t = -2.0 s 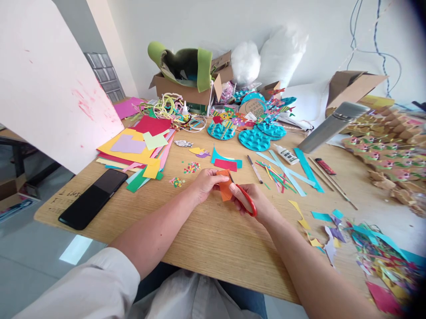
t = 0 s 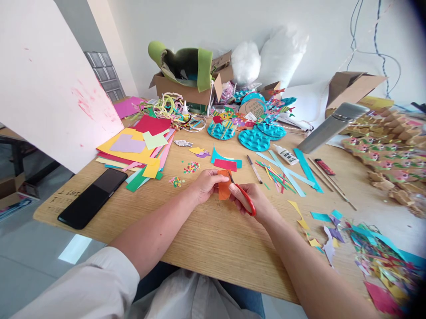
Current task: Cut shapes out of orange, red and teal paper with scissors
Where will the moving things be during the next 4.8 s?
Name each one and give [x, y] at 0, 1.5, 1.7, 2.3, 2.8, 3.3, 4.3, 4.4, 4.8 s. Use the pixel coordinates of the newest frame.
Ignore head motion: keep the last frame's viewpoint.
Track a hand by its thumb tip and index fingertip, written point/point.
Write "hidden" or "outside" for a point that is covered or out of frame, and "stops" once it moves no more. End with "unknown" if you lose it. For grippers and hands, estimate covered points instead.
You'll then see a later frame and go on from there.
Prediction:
orange paper piece: [224, 185] [225, 175] stops

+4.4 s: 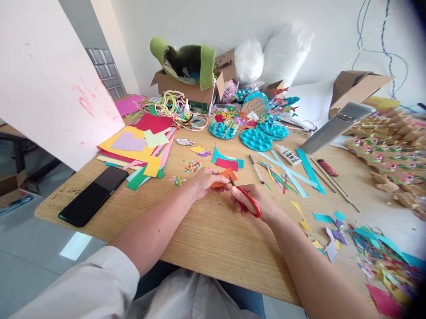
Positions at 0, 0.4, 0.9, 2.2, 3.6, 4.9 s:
left hand: [230, 181]/[227, 183] [230, 182]/[226, 183] [231, 181]/[228, 183] [232, 180]/[228, 181] [233, 182]/[229, 184] [230, 172]/[223, 168]

